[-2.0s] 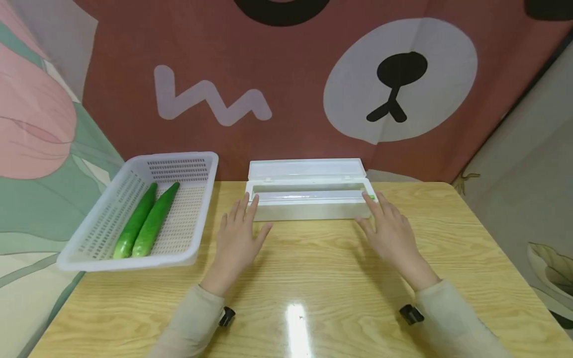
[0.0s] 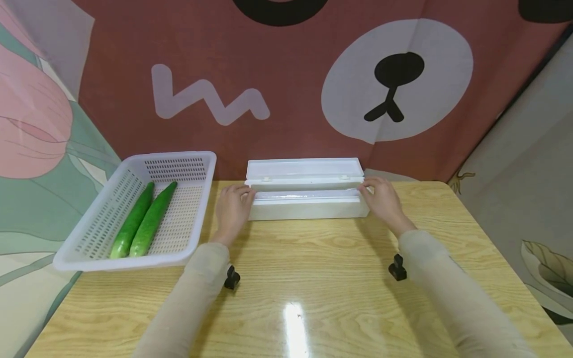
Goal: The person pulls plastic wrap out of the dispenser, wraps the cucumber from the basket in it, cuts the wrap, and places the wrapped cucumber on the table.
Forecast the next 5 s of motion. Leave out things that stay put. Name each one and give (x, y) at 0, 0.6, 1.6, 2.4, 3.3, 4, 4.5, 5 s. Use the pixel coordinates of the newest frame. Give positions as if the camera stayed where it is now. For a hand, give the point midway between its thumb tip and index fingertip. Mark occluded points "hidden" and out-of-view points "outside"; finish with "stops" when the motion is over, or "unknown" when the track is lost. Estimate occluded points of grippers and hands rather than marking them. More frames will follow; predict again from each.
clear plastic wrap: (307, 195) (305, 194) (306, 191) (306, 187) (305, 184) (305, 181) stops
left hand: (256, 191) (258, 186) (258, 185) (257, 177) (255, 169) (253, 166) (253, 162) (252, 157)
right hand: (363, 188) (354, 188) (358, 182) (357, 174) (358, 174) (360, 166) (363, 160) (363, 155)

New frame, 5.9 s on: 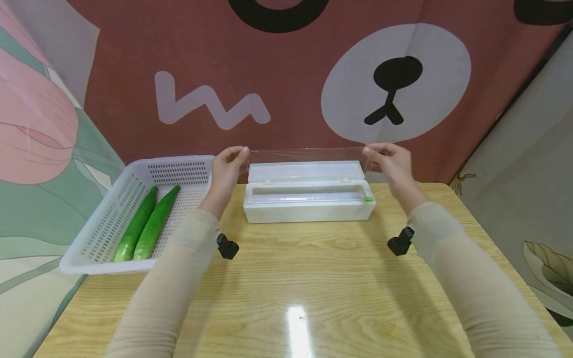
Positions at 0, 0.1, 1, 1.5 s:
clear plastic wrap: (306, 172) (306, 172) (306, 164) (307, 158)
left hand: (250, 149) (250, 147) (247, 132) (247, 124)
right hand: (367, 147) (367, 146) (370, 129) (373, 122)

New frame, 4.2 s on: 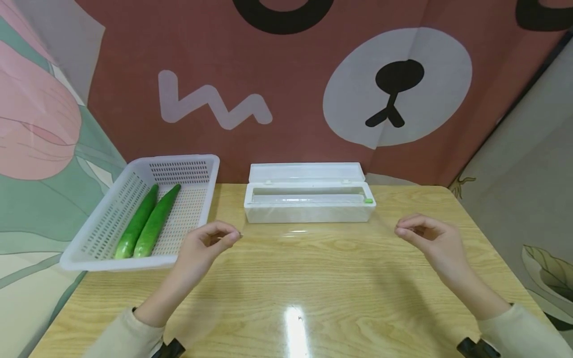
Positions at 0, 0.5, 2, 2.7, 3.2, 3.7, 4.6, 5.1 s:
clear plastic wrap: (314, 217) (312, 230) (310, 247) stops
left hand: (241, 235) (245, 259) (253, 293) (254, 295) (253, 295) (256, 294) (240, 259) (221, 221)
right hand: (400, 230) (388, 258) (372, 290) (373, 293) (372, 291) (372, 291) (377, 287) (377, 284)

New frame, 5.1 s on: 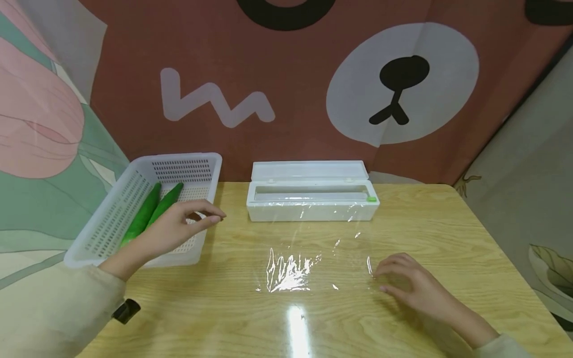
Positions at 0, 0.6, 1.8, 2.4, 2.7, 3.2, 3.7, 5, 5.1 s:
green cucumber: (160, 212) (160, 212) (160, 212) (160, 212) (160, 212) (166, 214) (170, 214) (170, 184) (170, 181)
left hand: (223, 220) (205, 184) (168, 162) (172, 182) (174, 188) (171, 197) (173, 207) (184, 167) (184, 164)
right hand: (380, 284) (380, 278) (379, 271) (379, 271) (381, 270) (382, 270) (384, 267) (400, 227) (400, 227)

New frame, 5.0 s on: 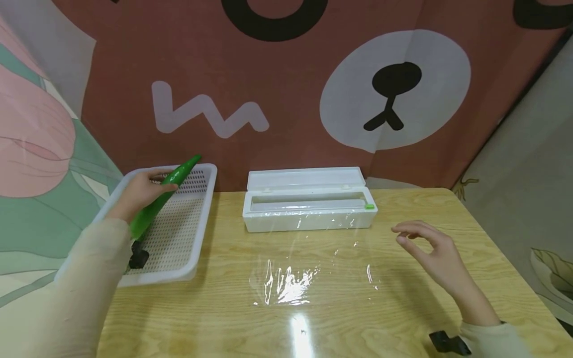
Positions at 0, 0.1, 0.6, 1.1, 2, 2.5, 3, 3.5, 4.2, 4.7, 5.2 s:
green cucumber: (159, 199) (159, 197) (161, 197) (180, 199) (244, 205) (282, 220) (301, 237) (315, 252) (319, 267) stops
left hand: (178, 178) (178, 175) (187, 172) (210, 178) (264, 202) (300, 221) (320, 238) (334, 256) (339, 271) (340, 272) (332, 264)

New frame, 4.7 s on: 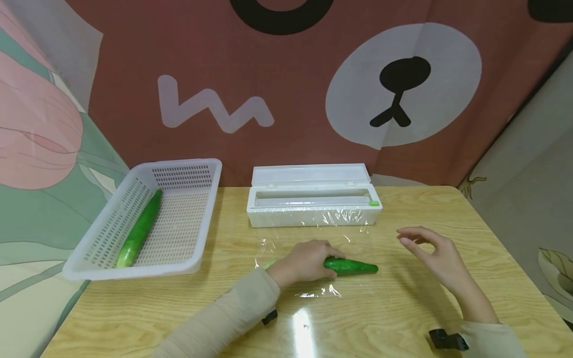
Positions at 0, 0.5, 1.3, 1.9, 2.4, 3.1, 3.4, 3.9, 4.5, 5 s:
left hand: (344, 269) (336, 261) (290, 261) (265, 281) (261, 294) (263, 300) (263, 299) (261, 281) (261, 260) (265, 254)
right hand: (403, 236) (397, 238) (397, 254) (391, 274) (391, 293) (388, 299) (388, 297) (391, 286) (390, 268) (385, 258)

